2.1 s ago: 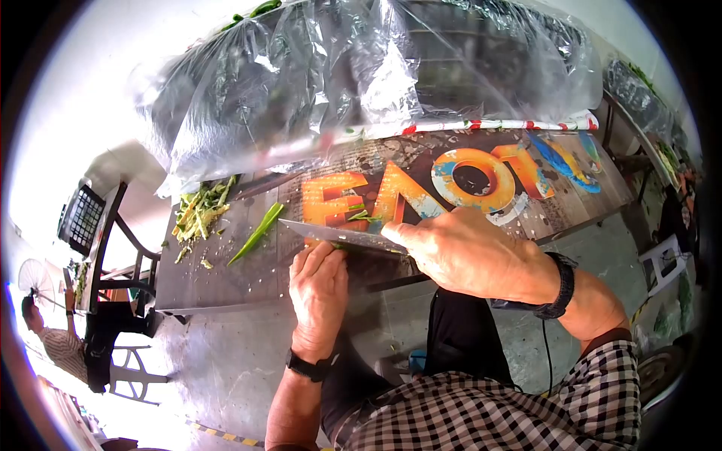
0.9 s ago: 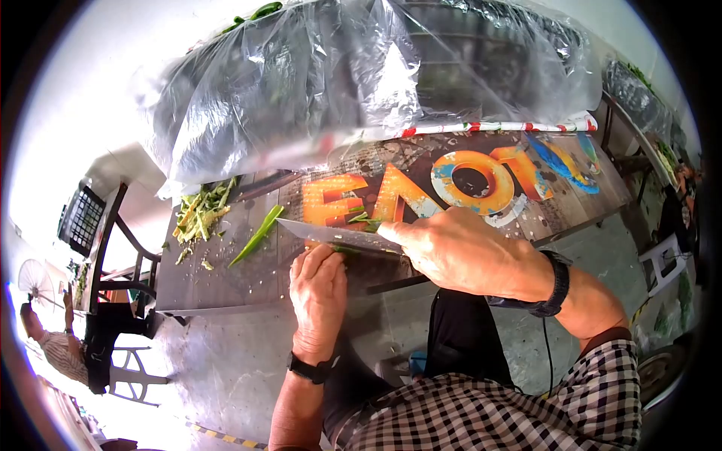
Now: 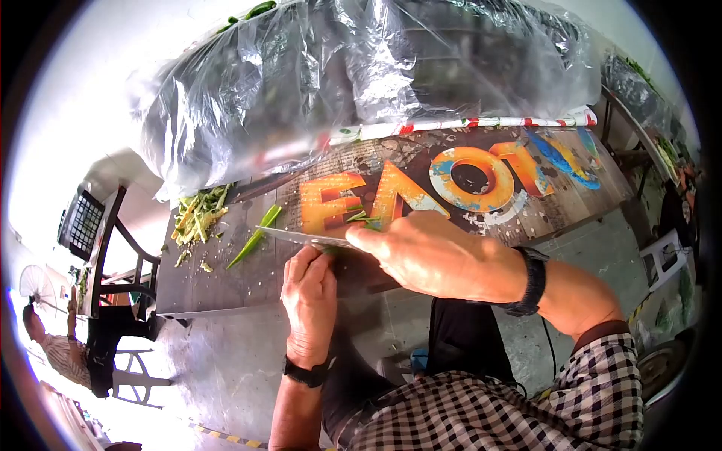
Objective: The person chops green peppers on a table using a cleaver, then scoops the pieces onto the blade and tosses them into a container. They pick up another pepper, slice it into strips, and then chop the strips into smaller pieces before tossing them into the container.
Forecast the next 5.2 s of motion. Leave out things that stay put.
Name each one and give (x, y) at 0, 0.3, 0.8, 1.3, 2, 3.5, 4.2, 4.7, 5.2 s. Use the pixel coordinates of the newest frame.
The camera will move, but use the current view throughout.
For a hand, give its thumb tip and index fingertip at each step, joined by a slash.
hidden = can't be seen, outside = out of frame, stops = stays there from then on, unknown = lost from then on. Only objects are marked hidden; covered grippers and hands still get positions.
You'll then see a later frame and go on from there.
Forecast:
steel cleaver with red handle: (318, 239) (352, 232) (339, 232) (335, 237) (298, 240) (354, 232) (336, 243) (294, 242) (364, 220)
green pepper piece: (329, 250) (335, 253) (335, 253) (333, 251) (328, 252) (333, 254) (330, 255) (339, 253) (348, 251)
right hand: (378, 253)/(375, 245) (412, 248)/(400, 232) (405, 250)/(399, 234) (403, 256)/(377, 225) (355, 258)/(342, 245) (413, 249)/(410, 236) (396, 262)/(388, 248) (359, 258)/(348, 246) (422, 239)/(412, 226)

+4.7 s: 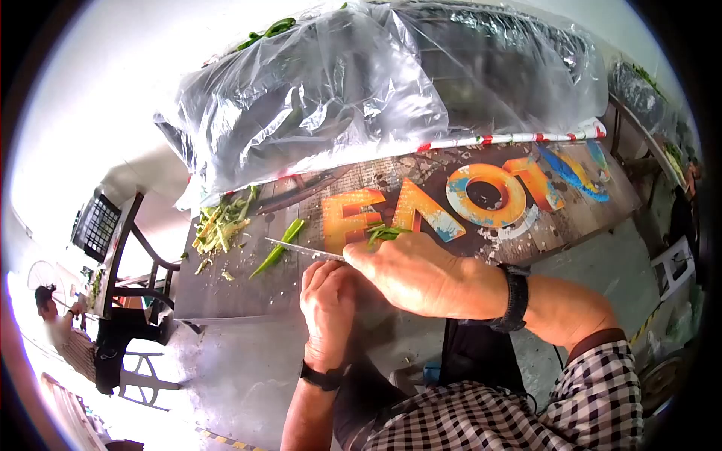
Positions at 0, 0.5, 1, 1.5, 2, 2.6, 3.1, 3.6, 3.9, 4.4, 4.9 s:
steel cleaver with red handle: (319, 254) (386, 235) (372, 249) (369, 252) (370, 252) (348, 250) (364, 241) (360, 249) (346, 246) (392, 240) (375, 250)
left hand: (346, 280)/(348, 270) (359, 272)/(363, 265) (358, 273)/(360, 264) (349, 274)/(351, 265) stops
right hand: (380, 270)/(371, 259) (440, 253)/(430, 241) (423, 266)/(425, 260) (422, 269)/(414, 254) (426, 267)/(422, 258) (397, 258)/(402, 256) (417, 253)/(415, 246) (416, 264)/(402, 247) (398, 255)/(399, 253) (441, 248)/(437, 244) (425, 256)/(424, 255)

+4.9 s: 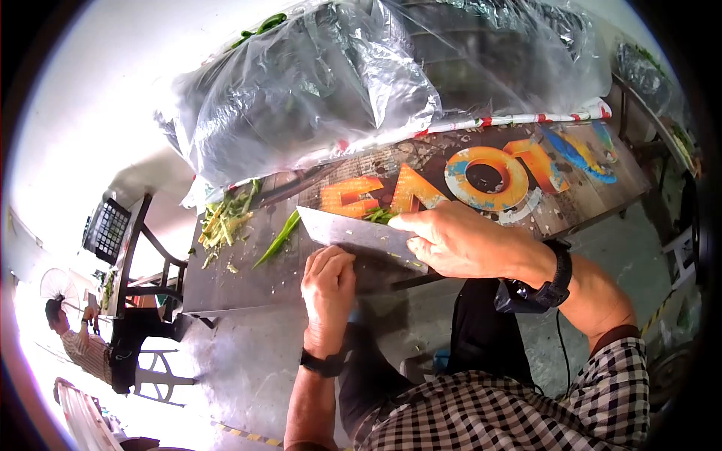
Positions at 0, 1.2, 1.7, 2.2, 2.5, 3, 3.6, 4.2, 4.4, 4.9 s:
steel cleaver with red handle: (367, 237) (357, 239) (352, 240) (319, 236) (366, 229) (357, 235) (360, 240) (381, 236) (381, 219) (385, 208)
pile of sliced green pepper strips: (380, 215) (380, 215) (380, 215) (380, 215) (380, 215) (380, 215) (380, 215) (380, 215) (380, 215) (381, 232)
left hand: (346, 263)/(349, 257) (336, 260)/(336, 255) (335, 260)/(335, 256) (333, 262)/(335, 255) (335, 261)/(336, 257) (335, 259)/(335, 255) (333, 259)/(332, 256) (333, 258)/(332, 254) (318, 261)/(321, 254) (314, 261)/(318, 253)
right hand: (418, 241)/(417, 240) (410, 242)/(393, 229) (411, 249)/(394, 235) (372, 244)/(371, 240) (417, 236)/(411, 228) (409, 243)/(406, 239) (404, 246)/(400, 241) (422, 237)/(415, 231) (432, 232)/(415, 222) (427, 214)/(408, 206)

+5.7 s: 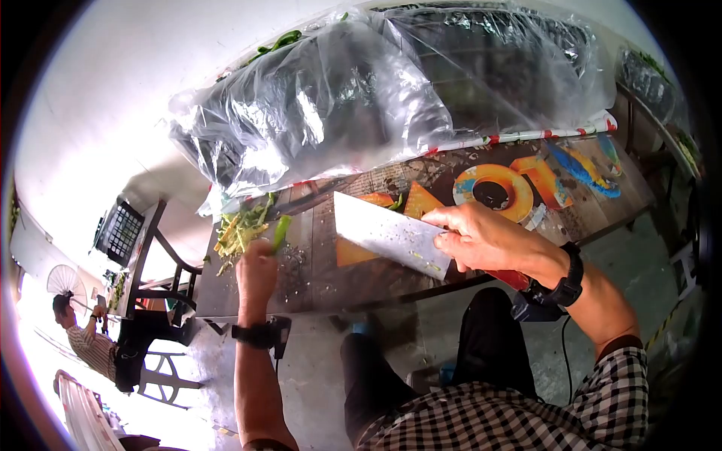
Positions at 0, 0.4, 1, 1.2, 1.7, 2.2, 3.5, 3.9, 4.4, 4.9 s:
steel cleaver with red handle: (397, 236) (423, 237) (419, 228) (400, 227) (327, 260) (282, 230) (401, 223) (398, 223) (397, 223) (391, 225)
long green pepper half: (279, 238) (324, 263) (303, 250) (293, 275) (306, 302) (301, 310) (356, 263) (361, 257) (364, 270) (365, 262)
left hand: (269, 257)/(270, 249) (310, 283)/(311, 272) (289, 274)/(293, 257) (279, 299)/(279, 279) (294, 328)/(293, 309) (286, 336)/(287, 319) (350, 273)/(351, 262) (359, 262)/(364, 252) stops
right hand: (444, 241)/(423, 232) (467, 239)/(448, 229) (462, 231)/(447, 232) (442, 232)/(426, 226) (353, 272)/(349, 268) (311, 229)/(297, 220) (442, 235)/(434, 224) (442, 237)/(436, 226) (443, 236)/(441, 228) (437, 239)/(433, 230)

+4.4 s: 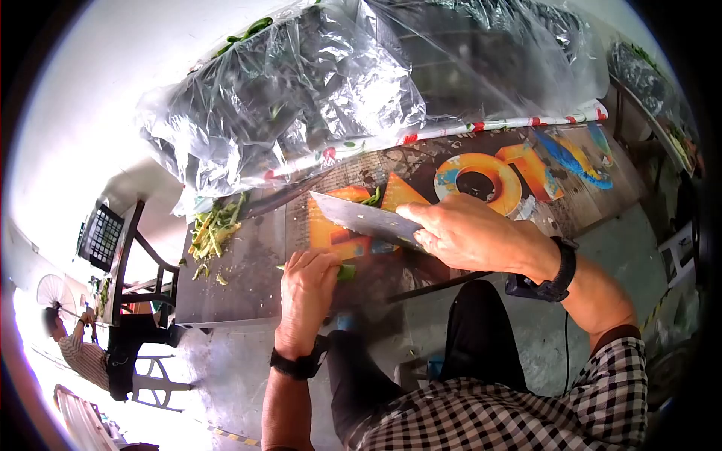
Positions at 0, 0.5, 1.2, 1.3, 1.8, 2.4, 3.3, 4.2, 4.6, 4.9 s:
steel cleaver with red handle: (372, 222) (366, 224) (351, 243) (350, 247) (341, 243) (350, 234) (304, 246) (332, 250) (308, 244) (346, 245)
long green pepper half: (340, 272) (341, 262) (320, 264) (317, 266) (304, 270) (302, 271) stops
left hand: (335, 265)/(336, 260) (334, 265)/(336, 255) (344, 279)/(348, 260) stops
right hand: (424, 236)/(422, 227) (417, 240)/(413, 229) (415, 255)/(397, 237) (418, 262)/(393, 238) (402, 258)/(384, 240) (405, 245)/(396, 234) (358, 256)/(356, 249) (388, 268)/(384, 261) (355, 256)/(354, 249) (399, 259)/(396, 251)

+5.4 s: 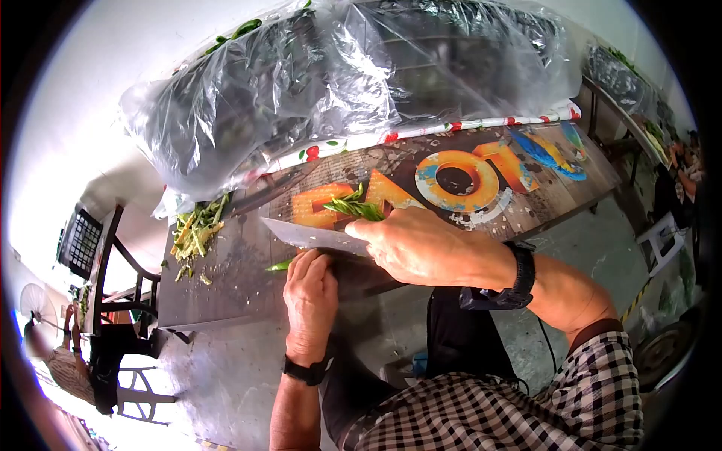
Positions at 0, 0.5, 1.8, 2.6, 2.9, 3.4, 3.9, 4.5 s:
steel cleaver with red handle: (322, 238) (297, 235) (334, 223) (333, 224) (331, 224) (323, 233) (290, 232) (315, 234)
long green pepper half: (283, 265) (283, 265) (325, 250) (305, 251) (305, 253) (280, 258) stops
left hand: (325, 270)/(327, 258) (327, 270)/(329, 258) (316, 251)/(319, 244) (324, 263)/(328, 250) (323, 263)/(327, 249) (323, 265)/(327, 251) stops
right hand: (374, 248)/(371, 241) (340, 245)/(340, 240) (382, 231)/(372, 220) (382, 236)/(374, 223) (387, 234)/(382, 227) (377, 239)/(374, 235) (339, 242)/(332, 232) (366, 244)/(363, 237)

